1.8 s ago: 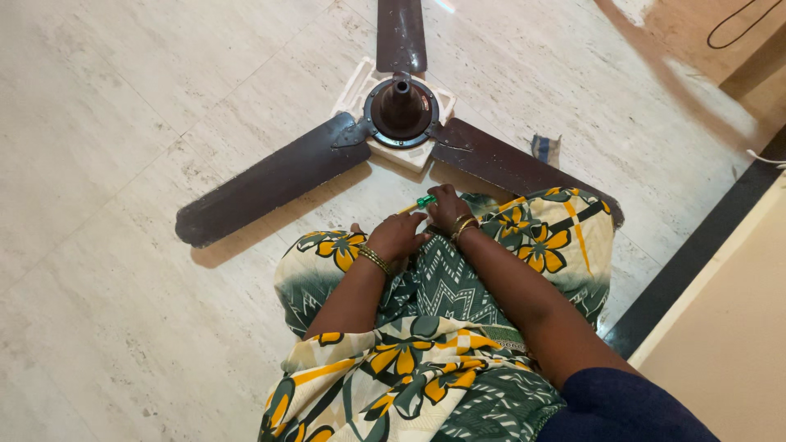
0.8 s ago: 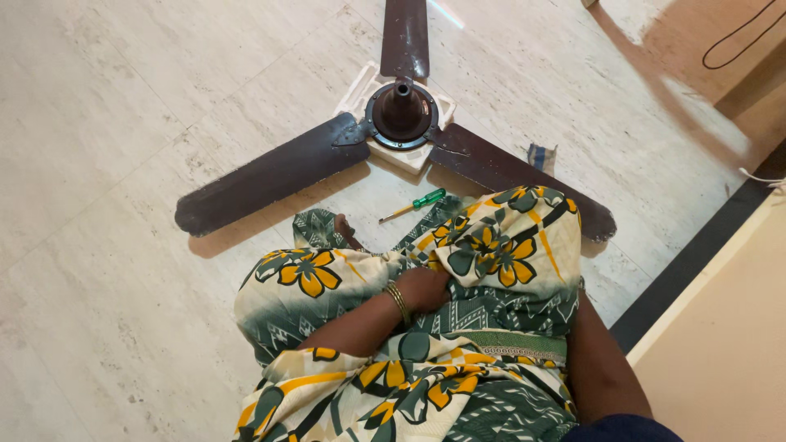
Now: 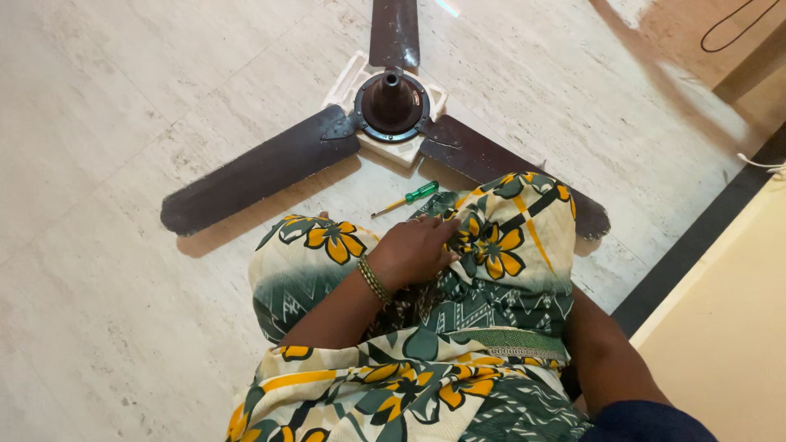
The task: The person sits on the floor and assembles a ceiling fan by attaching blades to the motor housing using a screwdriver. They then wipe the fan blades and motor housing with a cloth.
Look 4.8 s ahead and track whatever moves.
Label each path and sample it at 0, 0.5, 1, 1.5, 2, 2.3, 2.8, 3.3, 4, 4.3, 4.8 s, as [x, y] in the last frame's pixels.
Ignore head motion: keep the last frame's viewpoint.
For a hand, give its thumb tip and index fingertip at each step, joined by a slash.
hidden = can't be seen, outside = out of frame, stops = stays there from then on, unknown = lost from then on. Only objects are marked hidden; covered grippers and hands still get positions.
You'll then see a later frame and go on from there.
blue and beige striped cloth: [569, 210] [600, 247] [599, 221] [578, 201] [481, 166] [453, 149] [445, 157] [499, 188] [588, 213] [553, 146] [358, 121]
left hand: [454, 259]/[455, 223] [432, 208]/[434, 180] [416, 222]/[415, 201] [413, 224]/[413, 201] [414, 226]/[414, 203] [411, 223]/[411, 201] [409, 221]/[409, 202] [409, 222]/[409, 201] [410, 221]/[409, 198] [411, 222]/[410, 198] [413, 225]/[416, 203]
right hand: [500, 233]/[506, 239] [630, 241]/[622, 246] [568, 217]/[572, 194] [542, 212]/[540, 198] [487, 177]/[489, 166] [434, 154]/[449, 138] [444, 187]/[431, 163] [519, 180]/[512, 180] [605, 216]/[607, 211] [572, 157]/[576, 146] [383, 140]/[382, 117]

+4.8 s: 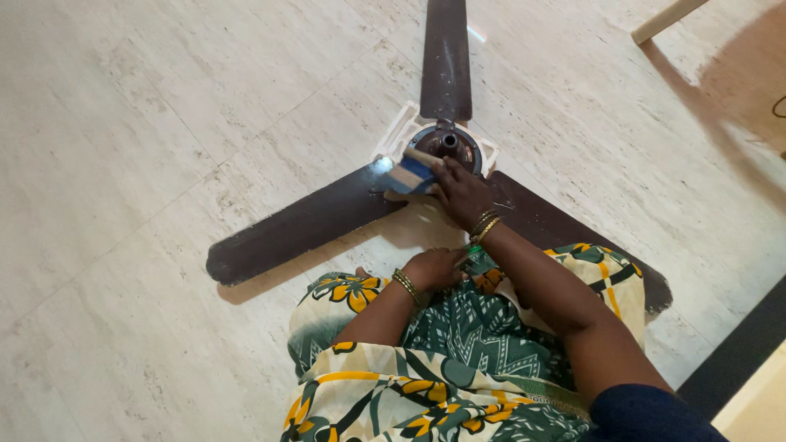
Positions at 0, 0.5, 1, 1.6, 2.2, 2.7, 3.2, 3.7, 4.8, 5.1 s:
blue and beige striped cloth: [413, 174] [396, 162] [389, 176] [289, 247] [365, 174] [405, 165] [436, 192] [497, 141] [438, 105] [436, 85]
left hand: [464, 279]/[465, 253] [474, 290]/[478, 268] [483, 312]/[477, 300] [488, 307]/[488, 287] [489, 297]/[489, 276] [474, 277]/[477, 258] [473, 276]/[471, 259] [452, 233]/[446, 212] [451, 218]/[443, 188] [450, 219]/[441, 189]
right hand: [436, 190]/[435, 166] [402, 204]/[400, 171] [382, 215]/[375, 182] [300, 272]/[272, 276] [369, 202]/[357, 179] [418, 190]/[412, 168] [456, 219]/[446, 202] [517, 138]/[511, 134] [433, 118]/[425, 113] [431, 100]/[425, 90]

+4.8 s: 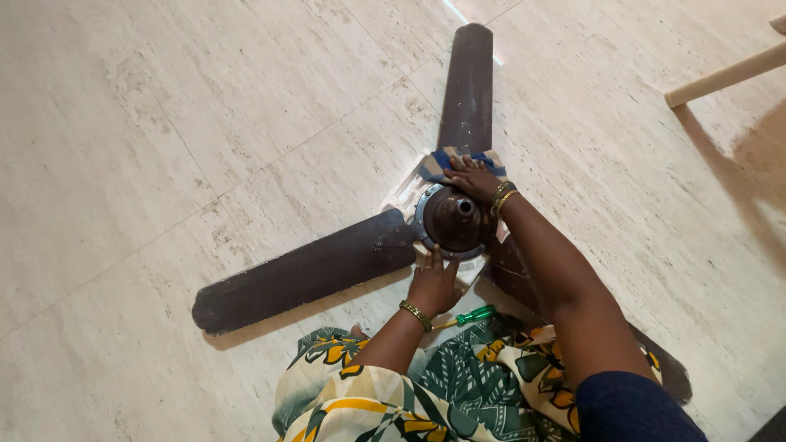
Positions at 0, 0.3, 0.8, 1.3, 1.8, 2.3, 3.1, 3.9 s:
blue and beige striped cloth: [458, 165] [458, 143] [468, 159] [507, 199] [521, 217] [511, 222] [498, 261] [472, 258]
left hand: [462, 292]/[456, 256] [461, 293]/[454, 257] [463, 292]/[456, 259] [460, 291]/[457, 258] [457, 294]/[455, 263] [457, 297]/[457, 269] [453, 288]/[439, 266] [434, 276]/[430, 277]
right hand: [452, 178]/[444, 169] [451, 159]/[447, 146] [465, 180]/[450, 167] [505, 232]/[488, 214] [533, 227]/[532, 214] [485, 253]/[489, 224] [460, 279]/[451, 259] [439, 266]/[434, 248]

